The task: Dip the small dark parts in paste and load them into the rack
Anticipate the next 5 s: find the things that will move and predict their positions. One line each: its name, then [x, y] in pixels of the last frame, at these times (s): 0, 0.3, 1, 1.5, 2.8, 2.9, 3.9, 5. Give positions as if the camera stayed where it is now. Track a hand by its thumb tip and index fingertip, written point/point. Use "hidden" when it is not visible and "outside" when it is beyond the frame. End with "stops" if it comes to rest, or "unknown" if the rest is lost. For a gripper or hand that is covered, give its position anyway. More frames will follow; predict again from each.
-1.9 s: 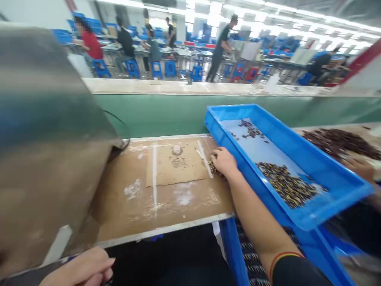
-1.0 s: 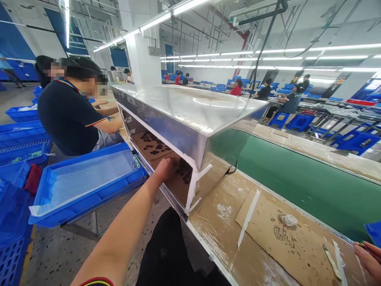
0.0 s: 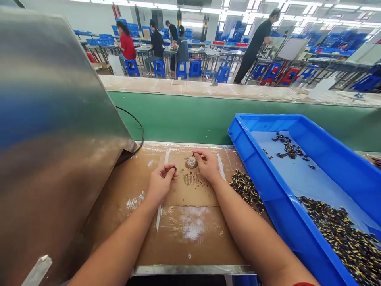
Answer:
small black and gold part: [193, 154] [193, 155] [193, 156] [196, 153] [200, 183] [199, 183] [191, 177] [188, 181]
small dark brown cap: [175, 168] [175, 169] [176, 170] [176, 169] [179, 173] [179, 174] [181, 177] [185, 180]
left hand: [178, 168]/[175, 167] [178, 169]/[176, 167] [178, 170]/[178, 167] [178, 169]/[177, 167] [180, 173]/[178, 170] [181, 174]/[179, 171] [182, 178]/[181, 177] [186, 184]/[185, 179]
right hand: [195, 154]/[192, 152] [195, 155]/[191, 154] [195, 155]/[191, 154] [198, 153]/[197, 151] [200, 183]/[199, 183] [199, 183]/[198, 183] [193, 179]/[192, 176] [191, 186]/[189, 179]

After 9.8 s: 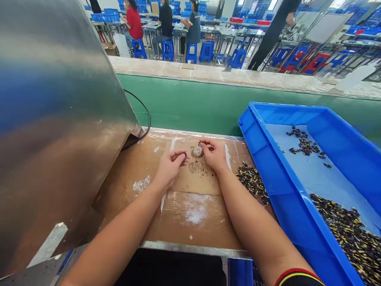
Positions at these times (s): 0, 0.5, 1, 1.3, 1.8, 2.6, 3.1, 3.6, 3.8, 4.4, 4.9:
small black and gold part: [200, 143] [199, 146] [198, 145] [207, 139] [200, 165] [207, 166] [210, 144] [199, 145] [199, 145] [198, 145] [205, 142]
small dark brown cap: [185, 155] [181, 156] [182, 157] [180, 156] [190, 162] [197, 166] [190, 160] stops
left hand: [188, 155]/[186, 153] [182, 156]/[183, 152] [181, 157]/[183, 153] [182, 156]/[182, 151] [192, 163]/[190, 162] [196, 171]/[197, 169] [192, 164]/[190, 161] [191, 162]/[190, 161] stops
right hand: [201, 144]/[199, 140] [200, 145]/[198, 142] [200, 145]/[197, 142] [208, 138]/[210, 137] [202, 165]/[203, 163] [207, 165]/[206, 164] [210, 144]/[211, 140] [201, 145]/[196, 142] [202, 145]/[197, 143] [201, 145]/[197, 143] [207, 142]/[207, 140]

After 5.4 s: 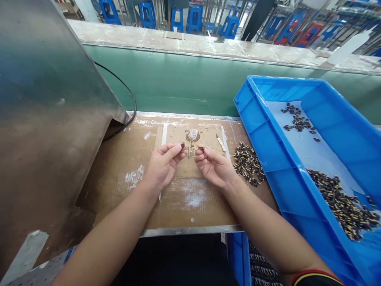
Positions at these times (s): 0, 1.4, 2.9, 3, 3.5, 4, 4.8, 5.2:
small black and gold part: [201, 148] [196, 132] stops
right hand: [203, 149]/[200, 146] [201, 132]/[196, 131] stops

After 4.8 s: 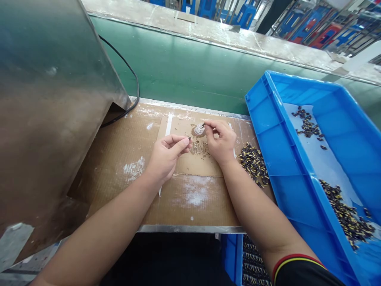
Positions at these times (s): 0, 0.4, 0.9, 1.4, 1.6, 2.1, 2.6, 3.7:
small black and gold part: [203, 125] [204, 125] [205, 125] [214, 119] [218, 131] [200, 145] [200, 147] [201, 148]
small dark brown cap: [190, 138] [190, 139] [190, 139] [188, 139] [187, 138] [191, 142] [192, 142] [198, 146]
left hand: [192, 139]/[188, 142] [192, 139]/[188, 141] [192, 139]/[188, 142] [190, 139]/[186, 141] [188, 138]/[186, 138] [191, 142]/[190, 142] [194, 144]/[191, 142] [198, 147]/[195, 147]
right hand: [208, 127]/[203, 124] [208, 126]/[203, 124] [210, 126]/[205, 123] [219, 123]/[216, 122] [221, 130]/[220, 130] [204, 152]/[202, 145] stops

